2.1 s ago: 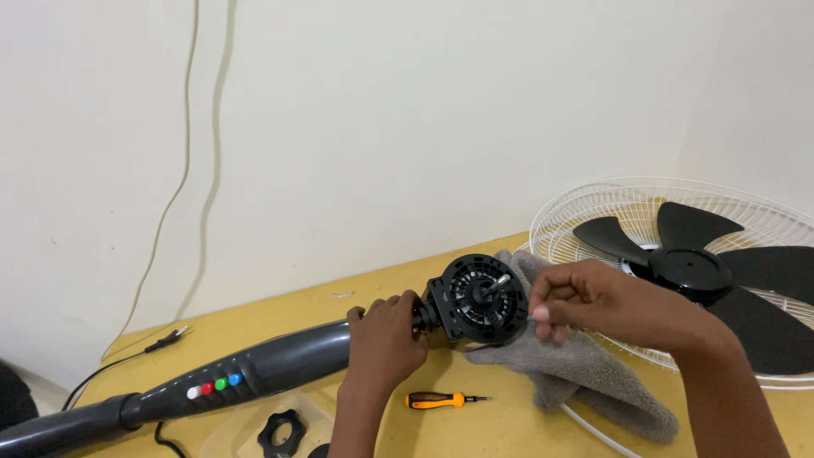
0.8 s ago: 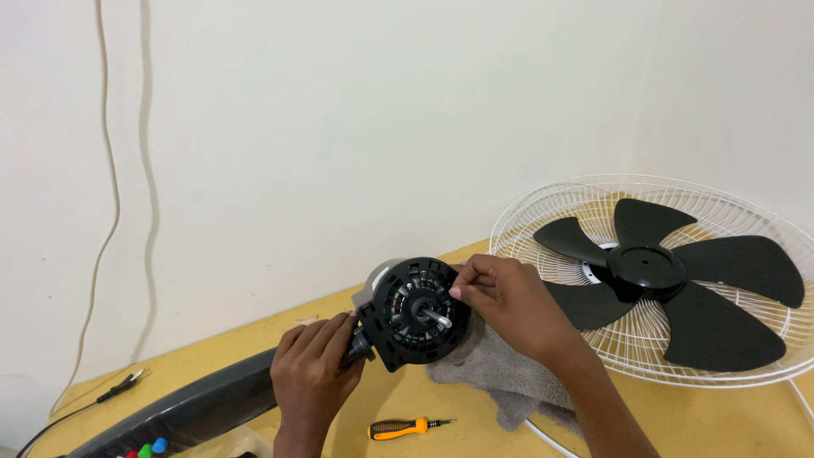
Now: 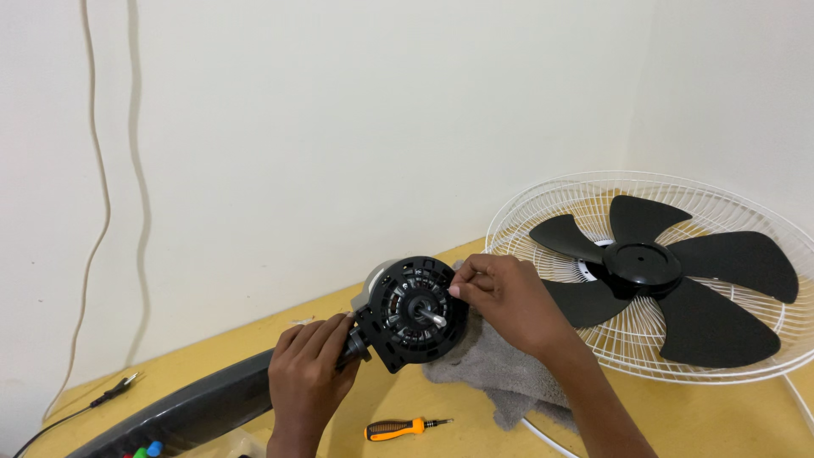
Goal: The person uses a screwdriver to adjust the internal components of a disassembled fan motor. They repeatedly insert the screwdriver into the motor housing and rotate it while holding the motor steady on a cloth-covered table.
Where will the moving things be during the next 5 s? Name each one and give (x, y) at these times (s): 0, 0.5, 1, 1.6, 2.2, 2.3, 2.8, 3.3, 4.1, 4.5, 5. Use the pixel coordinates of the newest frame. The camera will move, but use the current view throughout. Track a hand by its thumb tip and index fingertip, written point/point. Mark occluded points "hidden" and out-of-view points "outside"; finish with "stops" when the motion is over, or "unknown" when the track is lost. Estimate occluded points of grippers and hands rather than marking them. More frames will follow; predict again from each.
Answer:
orange and black screwdriver: (403, 427) (403, 427) (403, 427) (403, 427) (403, 427) (403, 427) (403, 427) (403, 427) (455, 327) (465, 260) (463, 264)
right hand: (452, 289)/(457, 290) (454, 293)/(459, 296) (454, 294)/(459, 299) (448, 294)/(453, 299) (437, 296)/(450, 300) (438, 296)/(450, 301) (437, 294)/(465, 276) (462, 360)/(465, 359) (460, 329)/(450, 316) (473, 259)/(477, 248) (469, 264)/(474, 248)

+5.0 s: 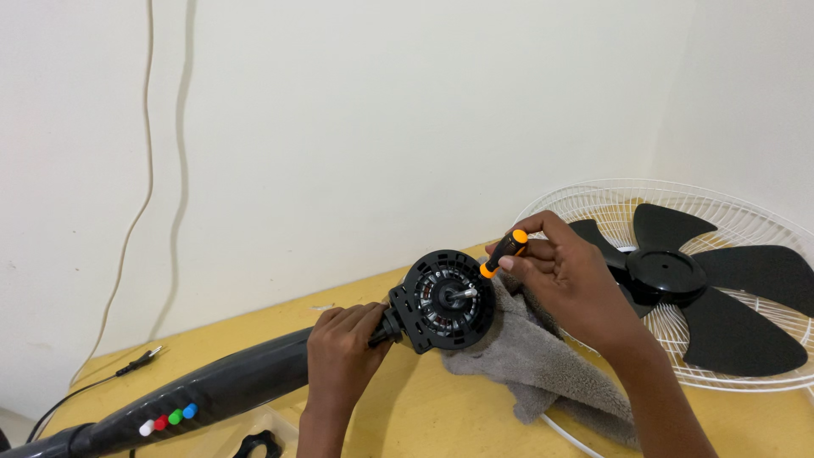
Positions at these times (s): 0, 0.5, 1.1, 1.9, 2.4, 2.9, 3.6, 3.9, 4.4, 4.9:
orange and black screwdriver: (500, 258) (486, 267) (478, 263) (478, 264) (476, 266) (485, 264) (481, 271) (485, 264) (525, 311) (562, 353)
left hand: (391, 337)/(384, 306) (392, 336)/(384, 305) (392, 339)/(384, 306) (392, 346)/(390, 317) (391, 346)/(389, 325) (398, 350)/(390, 326) (402, 350)/(389, 329) (401, 350)/(392, 326) (396, 354)/(383, 330) (401, 355)/(393, 331)
right hand: (505, 259)/(510, 244) (489, 265)/(477, 215) (482, 265)/(482, 233) (475, 262)/(480, 231) (482, 258)/(465, 237) (481, 260)/(480, 235) (468, 267)/(478, 247) (482, 259)/(483, 239) (492, 313)/(514, 326) (487, 313)/(511, 330)

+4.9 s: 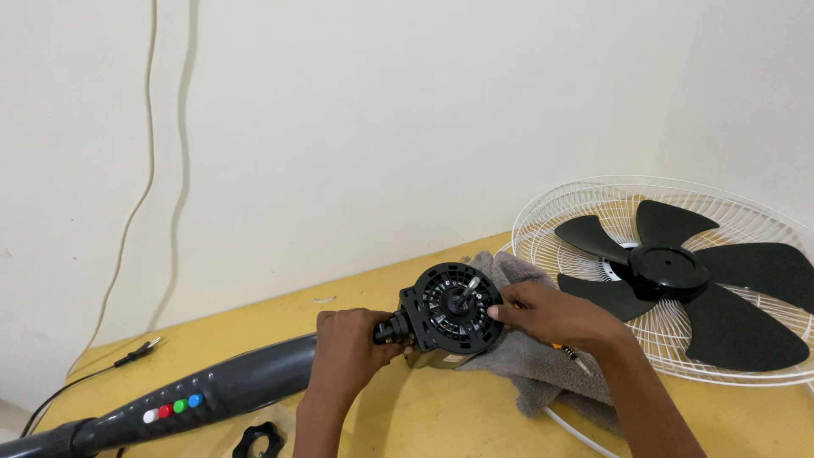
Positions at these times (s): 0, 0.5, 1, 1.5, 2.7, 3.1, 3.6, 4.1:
orange and black screwdriver: (563, 350) (565, 346) (557, 347) (560, 348) (489, 256) (491, 256) (478, 260) (481, 261)
left hand: (404, 349)/(395, 325) (381, 362)/(379, 323) (380, 356)/(387, 309) (381, 355)/(390, 283) (389, 346)/(412, 286) (389, 345)/(412, 286) (432, 371)/(414, 283) (437, 360)/(413, 281)
right hand: (490, 309)/(513, 326) (490, 301)/(500, 320) (486, 304)/(499, 321) (487, 305)/(508, 326) (489, 249)/(485, 224) (490, 254)/(486, 228) (479, 257)/(467, 229) (469, 256)/(466, 229)

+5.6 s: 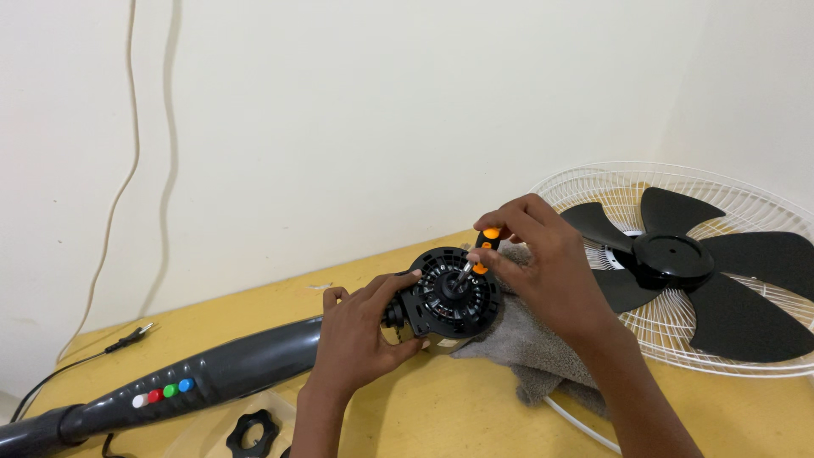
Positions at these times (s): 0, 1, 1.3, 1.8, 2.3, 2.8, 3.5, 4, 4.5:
orange and black screwdriver: (485, 254) (505, 225) (515, 234) (507, 241) (505, 239) (501, 236) (485, 242) (487, 246) (498, 246)
right hand: (470, 254)/(476, 222) (511, 228)/(505, 202) (486, 275)/(494, 271) (476, 283)/(490, 282) (486, 277)/(484, 268) (496, 231)/(511, 203) (492, 242)/(485, 194) (484, 241)/(480, 207) (488, 244)/(506, 218)

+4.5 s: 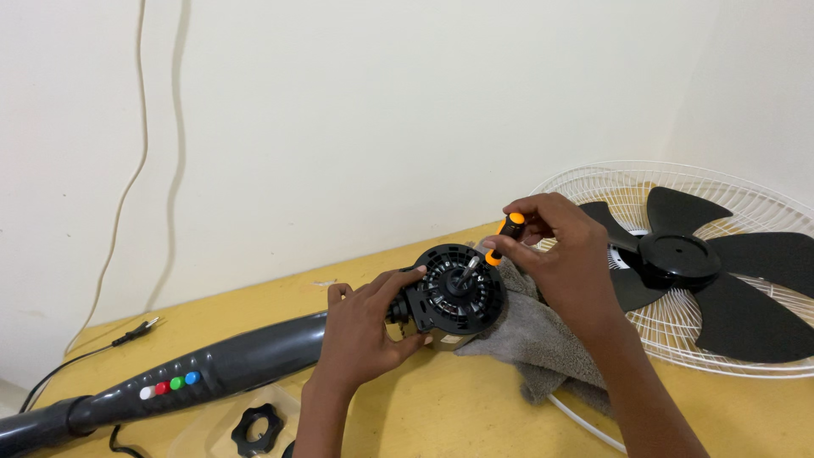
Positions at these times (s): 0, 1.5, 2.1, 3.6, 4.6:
right hand: (492, 242)/(511, 216) (489, 238)/(511, 207) (491, 238)/(510, 217) (498, 239)/(492, 193) (502, 235)/(502, 200)

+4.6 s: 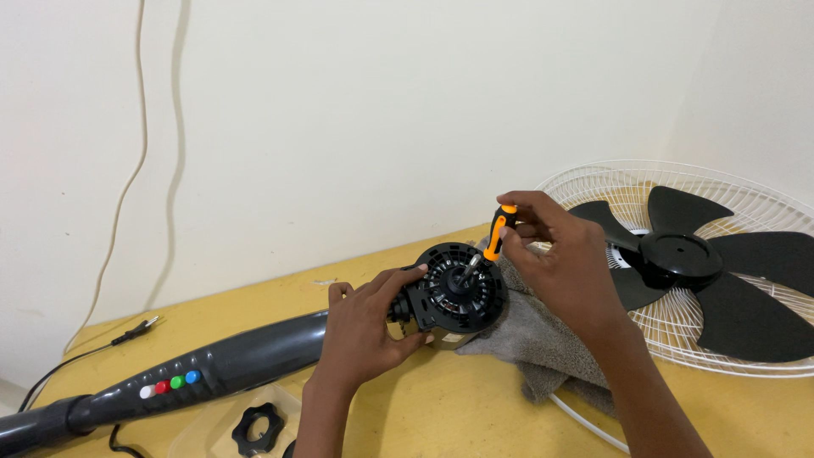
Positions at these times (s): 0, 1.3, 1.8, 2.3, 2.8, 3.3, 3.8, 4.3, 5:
right hand: (503, 234)/(503, 199) (492, 238)/(494, 209) (501, 233)/(502, 208) (506, 230)/(500, 196) (487, 236)/(499, 206) (489, 236)/(506, 196) (484, 234)/(505, 206) (497, 236)/(492, 200) (484, 245)/(499, 214)

